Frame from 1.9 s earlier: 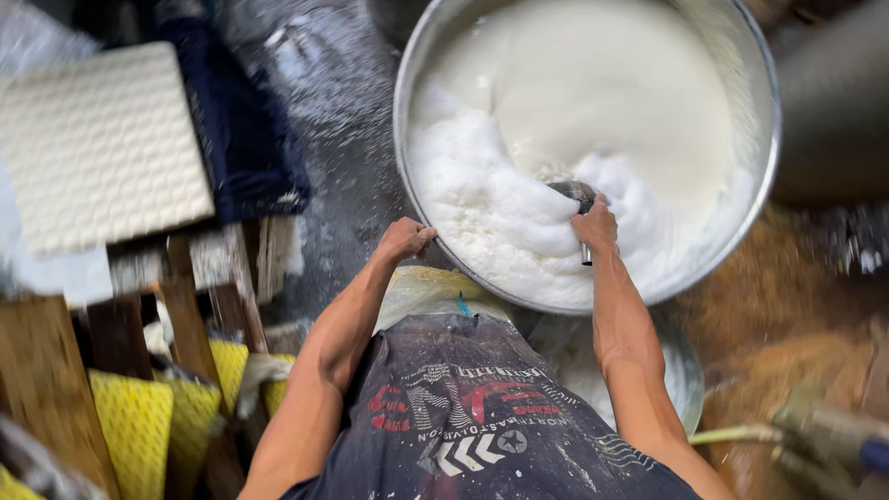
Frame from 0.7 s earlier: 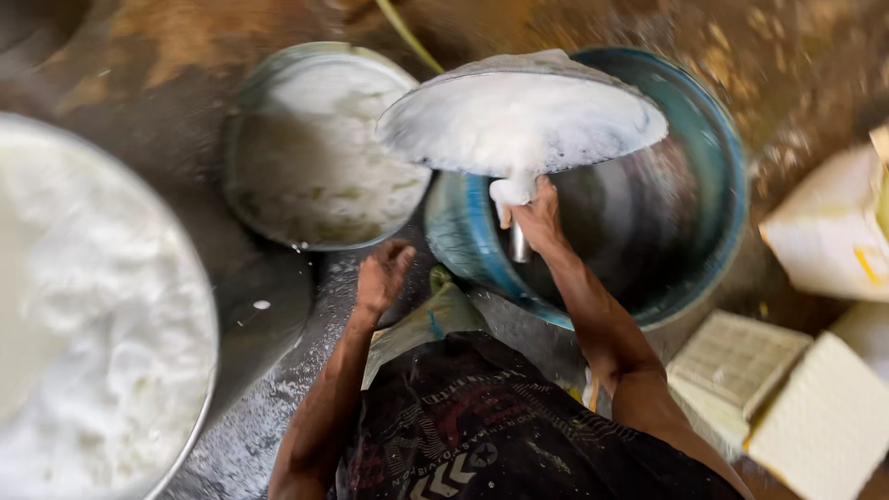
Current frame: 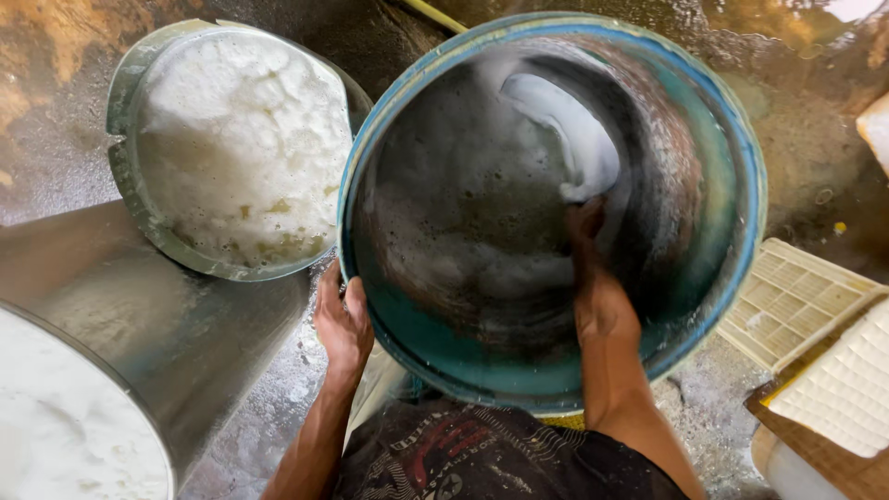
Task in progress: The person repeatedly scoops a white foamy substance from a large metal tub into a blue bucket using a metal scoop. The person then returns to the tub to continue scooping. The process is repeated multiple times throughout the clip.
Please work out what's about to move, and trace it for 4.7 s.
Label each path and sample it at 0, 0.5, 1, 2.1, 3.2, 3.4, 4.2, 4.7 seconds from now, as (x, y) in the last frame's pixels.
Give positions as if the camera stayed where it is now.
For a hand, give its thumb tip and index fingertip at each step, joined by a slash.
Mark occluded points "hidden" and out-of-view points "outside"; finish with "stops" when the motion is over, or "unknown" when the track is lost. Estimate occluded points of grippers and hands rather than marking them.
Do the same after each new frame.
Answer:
metal scoop with handle: (567, 142) (487, 171) (497, 175) (142, 295) (539, 121) (575, 120) (461, 169) (528, 164)
left hand: (354, 279)/(338, 259) (355, 280)/(340, 260) (345, 262)/(346, 241) (241, 441)/(256, 432) (351, 242)/(326, 209) (362, 239)/(333, 211) (362, 242)/(331, 216) (351, 260)/(336, 234)
right hand: (568, 182)/(584, 188) (479, 230)/(482, 251) (542, 262)/(551, 279) (244, 305)/(255, 311) (546, 188)/(548, 197) (587, 171)/(586, 181) (482, 226)/(486, 243) (575, 248)/(583, 260)

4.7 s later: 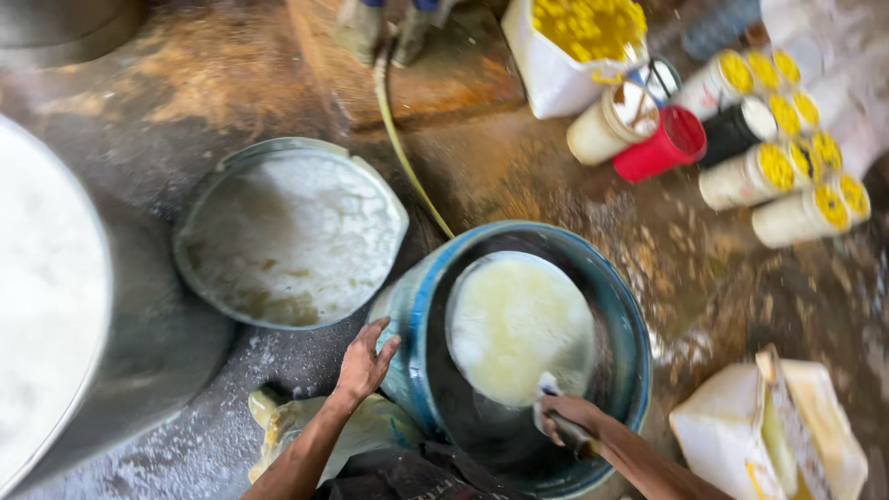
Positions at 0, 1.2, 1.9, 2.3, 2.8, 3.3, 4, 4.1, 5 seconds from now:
metal scoop with handle: (520, 333) (106, 247) (535, 277) (549, 322) (476, 330) (494, 326) (438, 268) (392, 258) outside
left hand: (395, 338)/(384, 318) (163, 424)/(171, 407) (397, 333)/(387, 309) (408, 326)/(399, 300) (395, 332)/(387, 309) (414, 319)/(401, 294) (218, 402)/(210, 395) (185, 420)/(176, 413) outside
right hand: (536, 403)/(541, 413) (206, 298)/(218, 305) (497, 326)/(498, 326) (545, 356)/(546, 360) (460, 358)/(452, 372) (492, 388)/(495, 396) (473, 337)/(473, 349) (437, 322)/(438, 335) (102, 161)/(100, 140)

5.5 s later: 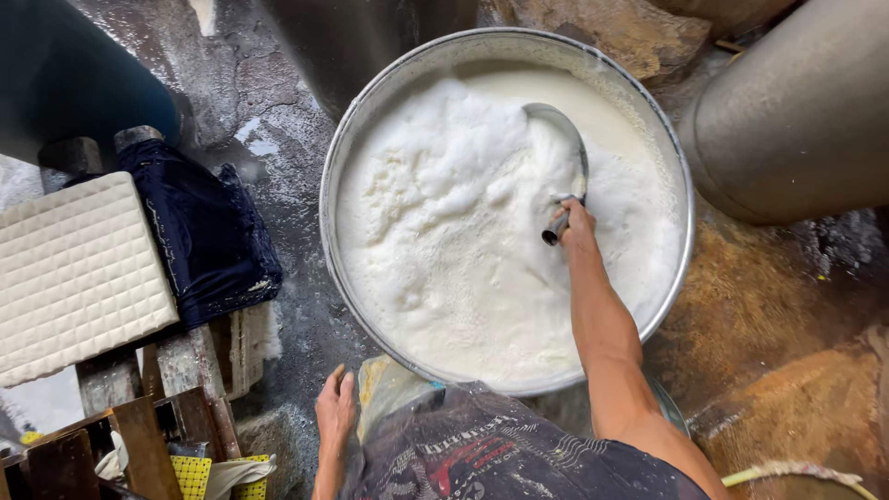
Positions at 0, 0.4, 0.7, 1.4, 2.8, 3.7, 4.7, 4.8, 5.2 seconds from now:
metal scoop with handle: (561, 160) (486, 119) (439, 142) (557, 229) (433, 131) (544, 229) (537, 163) (521, 144) (439, 129)
left hand: (349, 372)/(342, 362) (354, 392)/(343, 384) (371, 356)/(360, 344) (358, 349)/(355, 337) (360, 383)/(353, 377) (378, 313)/(377, 324) (368, 323)/(366, 338) (366, 325)/(365, 341) (364, 332)/(363, 350)
right hand: (562, 192)/(561, 193) (491, 140)/(494, 143) (462, 166)/(488, 132) (574, 264)/(603, 235) (453, 166)/(462, 154) (566, 267)/(593, 237) (527, 216)/(524, 216) (516, 195)/(512, 195) (454, 165)/(469, 151)

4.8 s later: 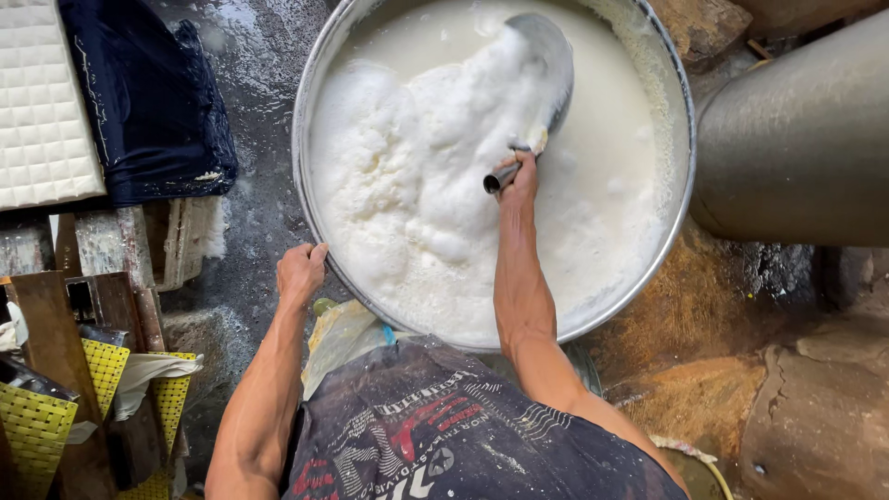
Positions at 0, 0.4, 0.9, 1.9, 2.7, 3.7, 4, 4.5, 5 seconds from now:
metal scoop with handle: (540, 83) (454, 38) (460, 122) (552, 226) (445, 39) (540, 201) (563, 246) (527, 157) (455, 35)
left hand: (324, 244)/(320, 260) (320, 250)/(316, 269) (326, 241)/(322, 254) (336, 235)/(332, 246) (320, 246)/(316, 263) (337, 233)/(333, 238) (338, 233)/(335, 244) (331, 235)/(328, 250) (319, 242)/(318, 258)
right hand: (519, 141)/(514, 140) (461, 87)/(481, 75) (473, 161)/(509, 120) (532, 279)/(532, 278) (458, 102)/(468, 87) (544, 239)/(586, 214) (549, 300)/(568, 285) (508, 209)/(506, 206) (464, 97)/(469, 82)

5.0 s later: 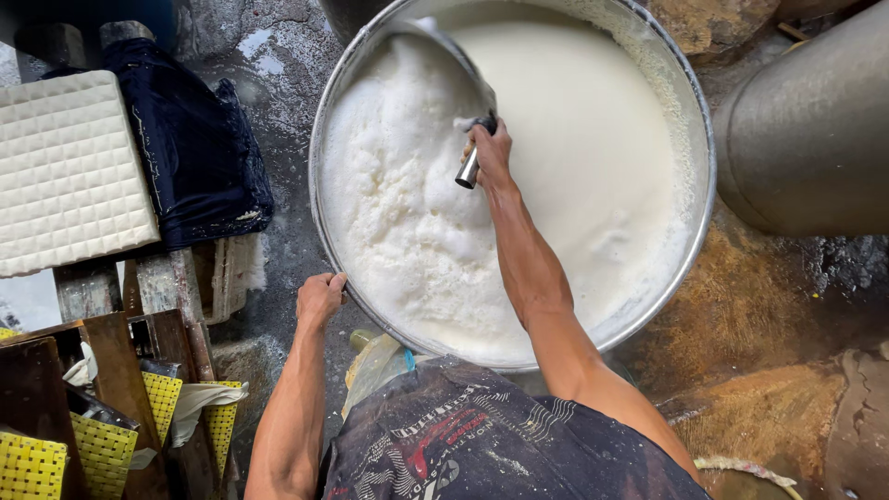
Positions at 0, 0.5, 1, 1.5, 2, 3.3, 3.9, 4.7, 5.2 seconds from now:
metal scoop with handle: (456, 67) (473, 141) (558, 183) (550, 257) (480, 304) outside outside outside (521, 441)
left hand: (344, 272)/(344, 287) (344, 273)/(342, 288) (354, 264)/(350, 277) (366, 263)/(359, 275) (376, 341)/(370, 342) outside outside (398, 415)/(399, 408) (340, 297)/(336, 293)
right hand: (469, 124)/(474, 109) (492, 165)/(516, 115) (566, 213)/(595, 192) (547, 281)/(578, 266) (479, 376)/(519, 349) outside outside outside outside

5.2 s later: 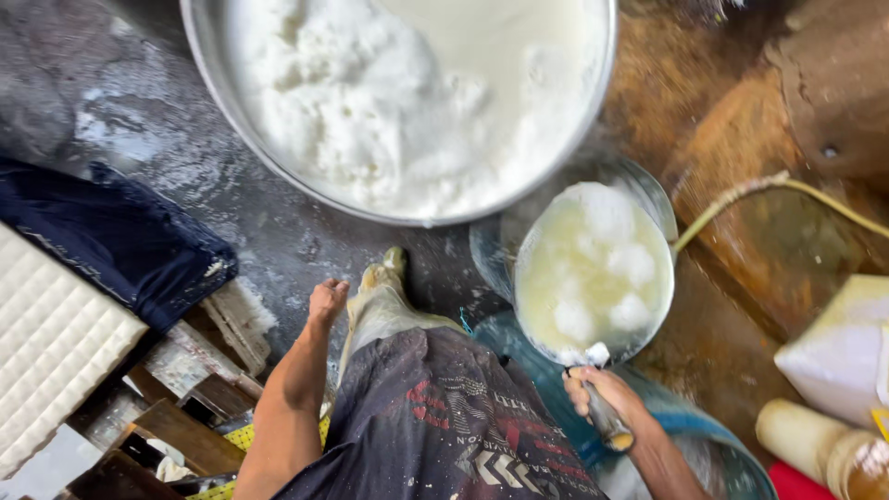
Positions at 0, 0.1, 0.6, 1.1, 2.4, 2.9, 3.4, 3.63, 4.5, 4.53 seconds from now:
metal scoop with handle: (593, 278) (567, 241) (605, 119) outside (590, 426) outside (639, 351) (583, 247) (773, 439) (772, 465)
left hand: (354, 271)/(348, 273) (343, 259)/(338, 262) (439, 271)/(438, 266) (621, 455)/(640, 451) (609, 468)/(625, 466) (601, 421)/(614, 409) (479, 293)/(486, 277) (447, 265)/(451, 252) (605, 419)/(622, 418) (608, 432)/(625, 432)
right hand: (578, 373)/(570, 385) (560, 331)/(555, 341) (588, 214)/(589, 217) (676, 478)/(673, 475) (548, 462)/(544, 467) outside (609, 427)/(599, 438) (563, 327)/(559, 336) (669, 404)/(674, 403) (668, 424)/(670, 422)

